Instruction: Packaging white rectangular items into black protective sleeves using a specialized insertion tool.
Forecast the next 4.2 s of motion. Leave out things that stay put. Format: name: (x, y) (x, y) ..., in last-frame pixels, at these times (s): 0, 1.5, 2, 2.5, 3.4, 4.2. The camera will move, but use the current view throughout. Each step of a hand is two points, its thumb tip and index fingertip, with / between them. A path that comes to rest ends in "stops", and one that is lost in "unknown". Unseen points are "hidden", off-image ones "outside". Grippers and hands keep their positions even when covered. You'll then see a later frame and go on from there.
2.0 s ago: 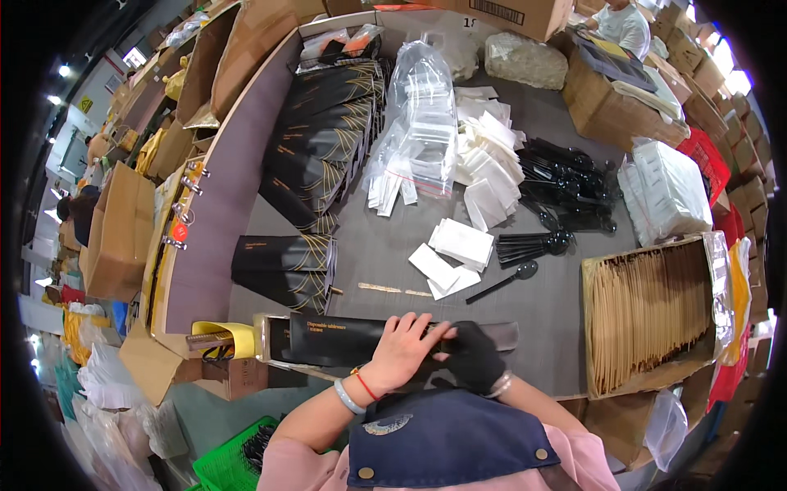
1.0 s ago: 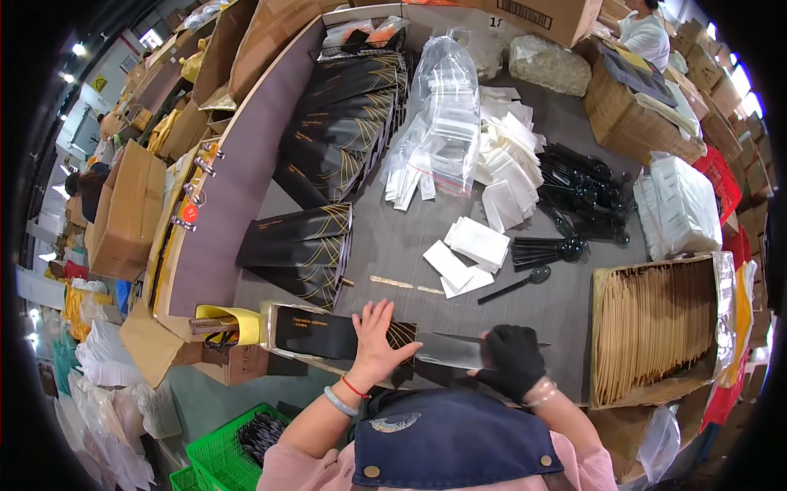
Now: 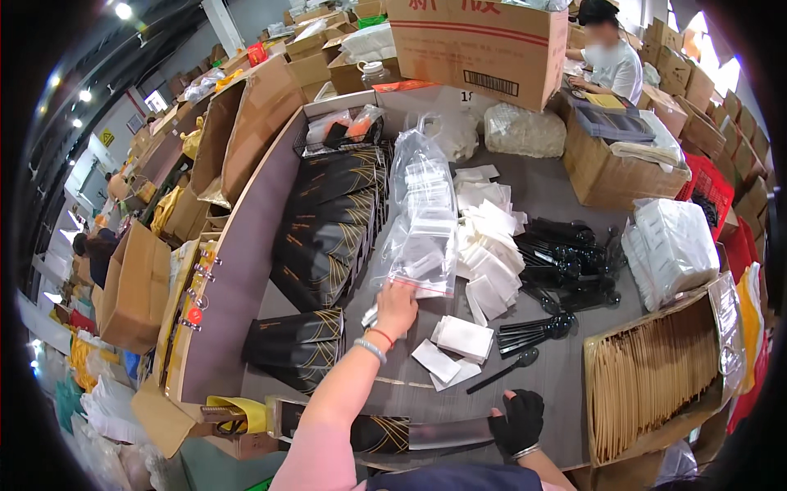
pair of wooden chopsticks: hidden hidden hidden hidden (558, 398) (461, 397)
white napkin with small packet: hidden hidden (426, 365) (442, 372) (452, 409) (440, 436)
bunch of small white packets: (384, 314) (376, 359) stops
bunch of black plastic spoons: (559, 264) (545, 301) (530, 342) (533, 349) stops
left hand: (413, 304)/(417, 290) (409, 403)/(408, 397) (421, 379)/(421, 372) (429, 380)/(433, 361) (438, 421)/(438, 403) (420, 460)/(429, 443)
right hand: (495, 414)/(509, 396) (542, 319)/(548, 285) (562, 359)/(571, 332) (633, 400)/(639, 396) (553, 418)/(555, 414) (499, 410)/(505, 404)

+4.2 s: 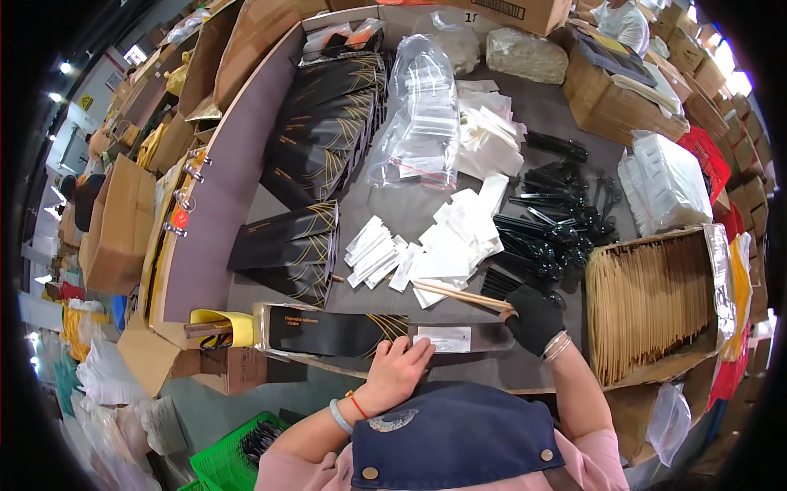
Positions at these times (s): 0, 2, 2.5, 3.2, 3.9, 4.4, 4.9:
metal insertion tool: (462, 339) (492, 332) (471, 346) (455, 343) stops
black sleeve with gold lines: (338, 334) (283, 273) stops
pair of wooden chopsticks: hidden hidden hidden hidden (666, 286) (565, 275) (449, 333)
white napkin with small packet: hidden hidden hidden (430, 266) (455, 320) (449, 343) (436, 347)
left hand: (420, 369)/(431, 348) (371, 309)/(366, 293) (409, 339)/(383, 304) (411, 274)/(402, 270) (440, 330)/(436, 315) (421, 371)/(433, 350) (407, 374)/(418, 351)
right hand: (504, 313)/(510, 309) (496, 353)/(512, 319) (470, 364)/(480, 327) (633, 339)/(641, 332) (642, 331)/(651, 323) (559, 316)/(573, 309) (484, 350)/(485, 328)

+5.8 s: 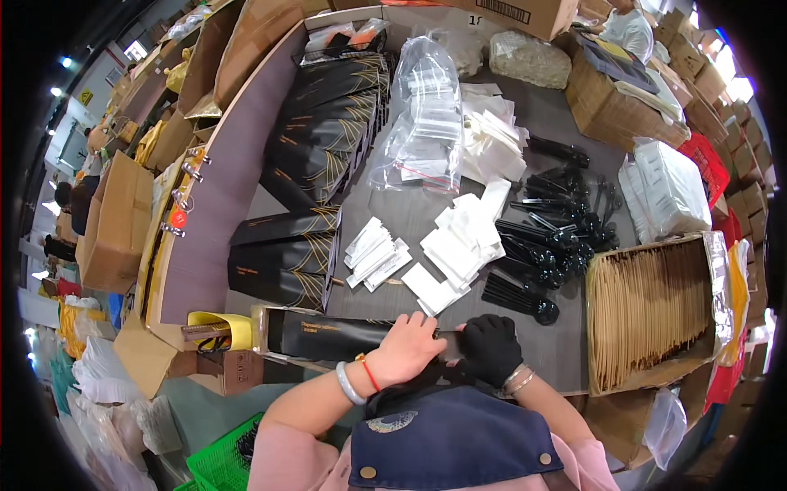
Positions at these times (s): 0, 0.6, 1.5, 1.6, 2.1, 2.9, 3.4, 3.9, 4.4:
metal insertion tool: (453, 345) (479, 342) (465, 339) stops
black sleeve with gold lines: (354, 340) (285, 246) stops
pair of wooden chopsticks: hidden hidden hidden hidden hidden (580, 299) (544, 275) (588, 283) (491, 311)
white napkin with small packet: hidden hidden hidden hidden hidden (423, 284) (438, 294) (446, 301) (449, 341)
black plastic spoon: hidden hidden hidden hidden hidden hidden hidden (526, 312) (470, 343)
left hand: (421, 352)/(436, 340) (411, 344)/(383, 307) (370, 279)/(362, 264) (374, 273)/(369, 262) (379, 264)/(378, 243) (408, 301)/(414, 293) (417, 300)/(426, 283) (433, 311)/(436, 297) (423, 375)/(436, 353)
right hand: (455, 364)/(466, 330) (485, 365)/(500, 330) (491, 333)/(507, 300) (539, 324)/(554, 302) (629, 338)/(632, 335) (557, 332)/(557, 331) (539, 318)/(554, 310) (558, 335)/(575, 323) (499, 356)/(511, 333)

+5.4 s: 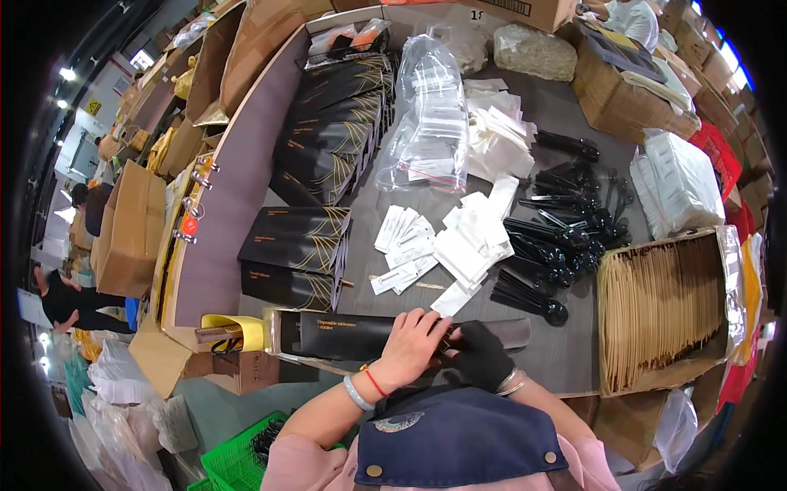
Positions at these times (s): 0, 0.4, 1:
black sleeve with gold lines: (366, 338) (329, 298) (288, 287)
left hand: (435, 358)/(451, 322) (381, 323)/(390, 312) (420, 344)/(386, 304)
right hand: (455, 356)/(460, 338) (493, 354)/(506, 318) (477, 367)/(486, 329)

